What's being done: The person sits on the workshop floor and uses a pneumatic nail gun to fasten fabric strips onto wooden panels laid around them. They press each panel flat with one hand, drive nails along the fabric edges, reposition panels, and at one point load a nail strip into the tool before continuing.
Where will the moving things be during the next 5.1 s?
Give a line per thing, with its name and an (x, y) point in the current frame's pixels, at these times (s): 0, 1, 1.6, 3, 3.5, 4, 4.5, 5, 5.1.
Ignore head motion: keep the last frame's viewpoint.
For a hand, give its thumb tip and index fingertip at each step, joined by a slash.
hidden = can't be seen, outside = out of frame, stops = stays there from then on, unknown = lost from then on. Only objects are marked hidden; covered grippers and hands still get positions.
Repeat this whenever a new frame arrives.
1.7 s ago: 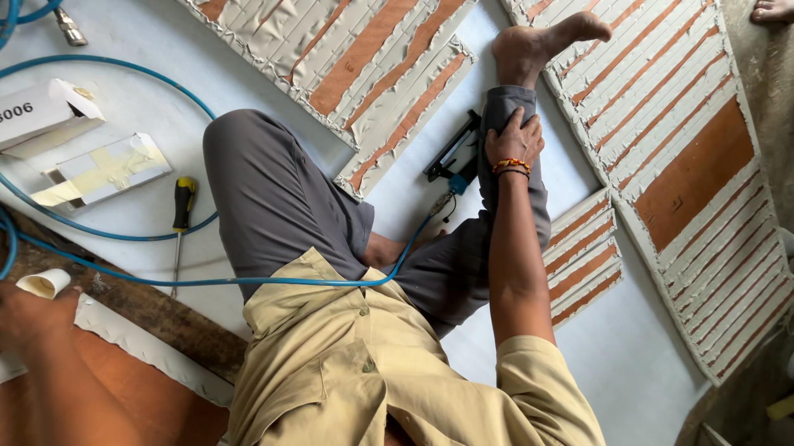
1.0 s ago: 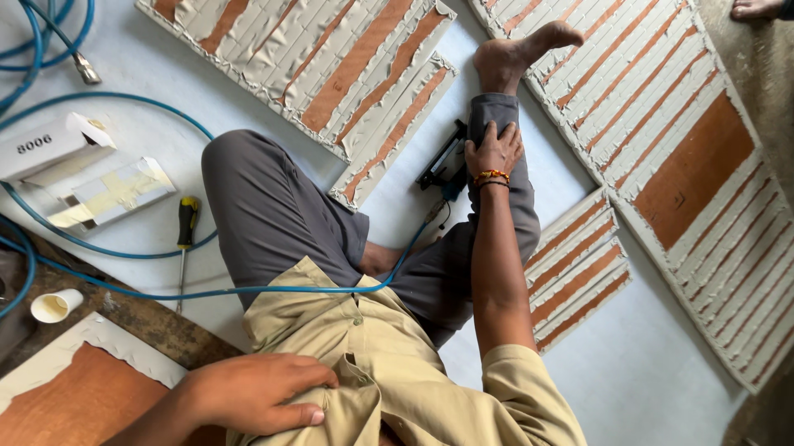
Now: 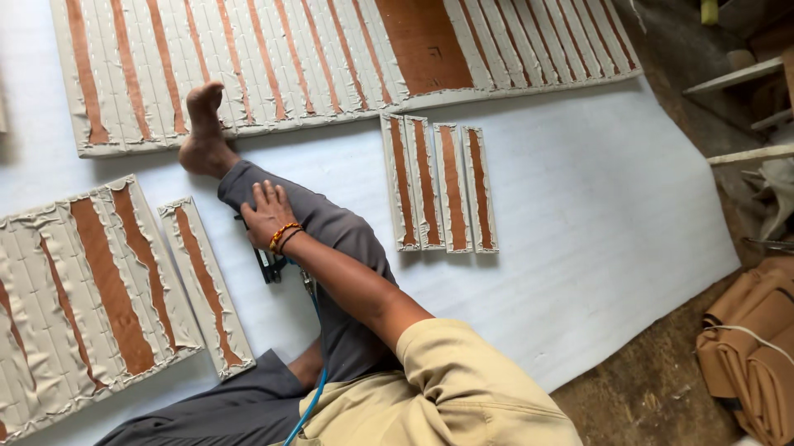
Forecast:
wide fabric-wrapped slatted wooden panel: (81, 304) (27, 313) (27, 324) hidden (36, 370) stops
narrow fabric-wrapped wooden slat: (207, 285) (205, 284) (208, 259) (205, 262) (202, 265) (204, 265) (194, 251) stops
left hand: (287, 436)/(283, 427) (165, 292)/(157, 286) (172, 255)/(153, 234) unknown
right hand: (250, 227)/(241, 201) (210, 303)/(228, 272) (223, 288)/(234, 258) (231, 290)/(236, 260) (229, 288)/(236, 257) (229, 288)/(242, 258) (227, 294)/(235, 262) stops

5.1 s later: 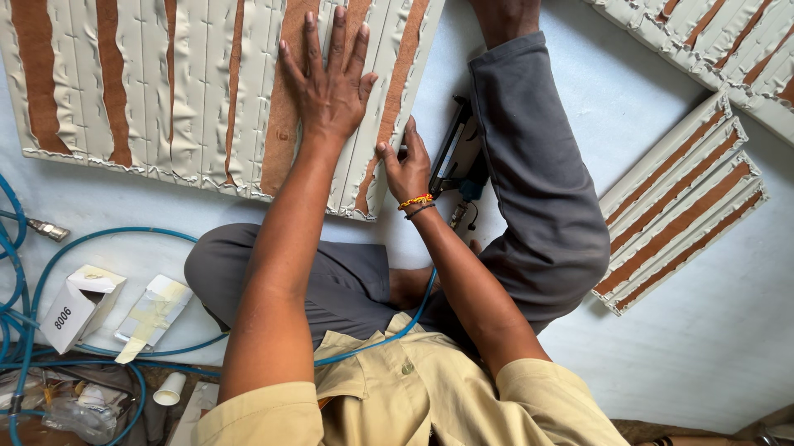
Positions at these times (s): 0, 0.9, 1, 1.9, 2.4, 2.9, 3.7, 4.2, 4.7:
blue and black pneumatic nail gun: (462, 154) (462, 154) (462, 154) (467, 162) (434, 33) (421, 32) (451, 62) (497, 124) (483, 133)
narrow fabric-wrapped wooden slat: (397, 90) (390, 102) (393, 110) stops
left hand: (372, 75)/(363, 31) (396, 82)/(372, 30) (396, 80)/(371, 30) (408, 68)/(384, 11) (418, 72)/(397, 19) stops
right hand: (382, 144)/(408, 113) (384, 144)/(409, 113) (426, 152)/(442, 131) (465, 175)/(473, 160) (442, 5)/(448, 17) (433, 8)/(440, 17) (457, 75)/(472, 67) (507, 128)/(519, 112) (489, 137)/(504, 120)

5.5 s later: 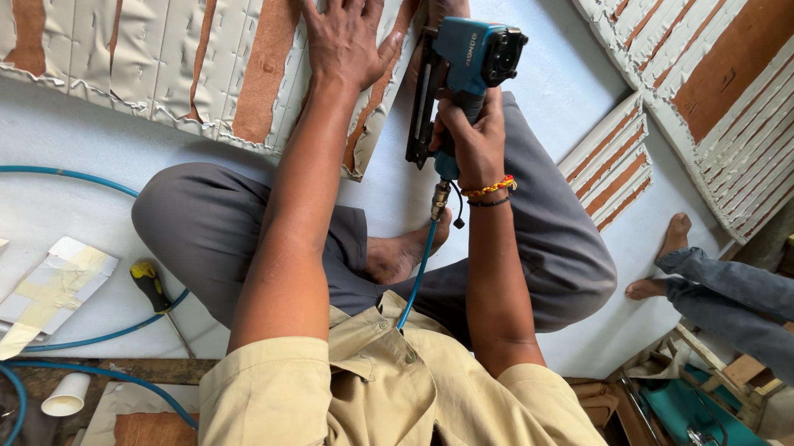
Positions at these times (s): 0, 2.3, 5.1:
blue and black pneumatic nail gun: (462, 87) hidden (422, 34)

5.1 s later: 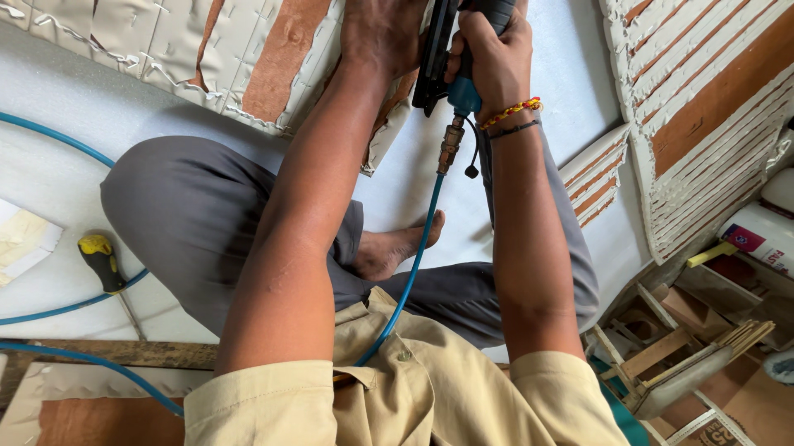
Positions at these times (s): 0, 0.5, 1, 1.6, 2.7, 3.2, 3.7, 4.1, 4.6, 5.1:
blue and black pneumatic nail gun: (469, 31) (509, 78) (520, 78) outside (459, 142) (447, 145) (464, 155) (428, 129) (424, 139) (420, 134)
wide fabric-wrapped slatted wooden panel: (192, 50) (192, 50) (192, 50) (192, 50) (192, 50) (192, 50) (231, 53) (223, 45) (232, 54) (245, 57)
narrow fabric-wrapped wooden slat: (397, 102) (397, 102) (397, 102) (397, 102) (397, 102) (397, 102) (433, 92) (431, 61) (416, 58) (414, 39)
right hand: (468, 16)/(463, 23) (496, 86)/(495, 79) (508, 93)/(516, 78) outside (444, 164)/(463, 131) (431, 166)/(448, 156) (449, 181)/(472, 144) (417, 157)/(437, 118) (415, 169)/(426, 135) (409, 160)/(411, 156)

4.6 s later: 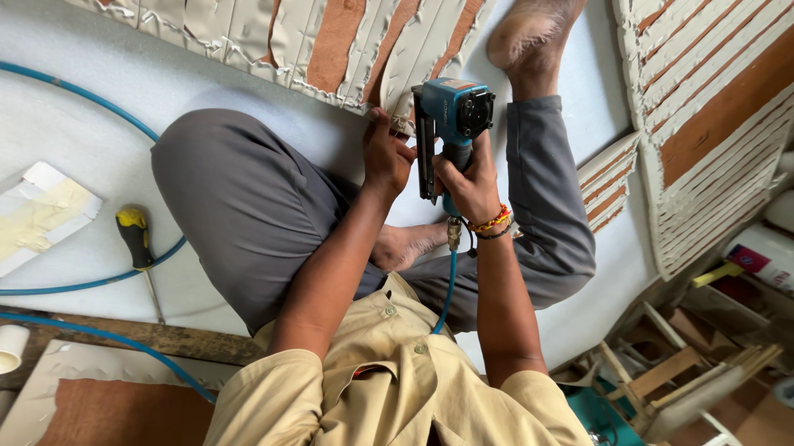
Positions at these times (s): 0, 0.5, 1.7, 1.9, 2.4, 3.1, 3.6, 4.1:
blue and black pneumatic nail gun: (448, 130) (445, 125) (486, 159) (468, 160) (484, 141) (482, 127) (463, 123) (466, 117)
wide fabric-wrapped slatted wooden panel: (279, 35) (296, 41) (288, 40) (286, 41) (231, 8) outside outside outside
narrow fabric-wrapped wooden slat: (454, 40) (466, 27) (454, 48) (452, 48) (462, 37) (490, 1) outside outside
left hand: (373, 106)/(398, 99) (385, 107)/(416, 108) (420, 121)/(421, 118) (420, 117)/(420, 119) (416, 126)/(417, 128) outside outside outside
right hand: (438, 159)/(450, 127) (433, 150)/(435, 147) (470, 185)/(482, 167) (455, 185)/(466, 162) (469, 162)/(482, 141) (465, 148)/(482, 136) (447, 139)/(464, 136) (449, 142)/(468, 119)

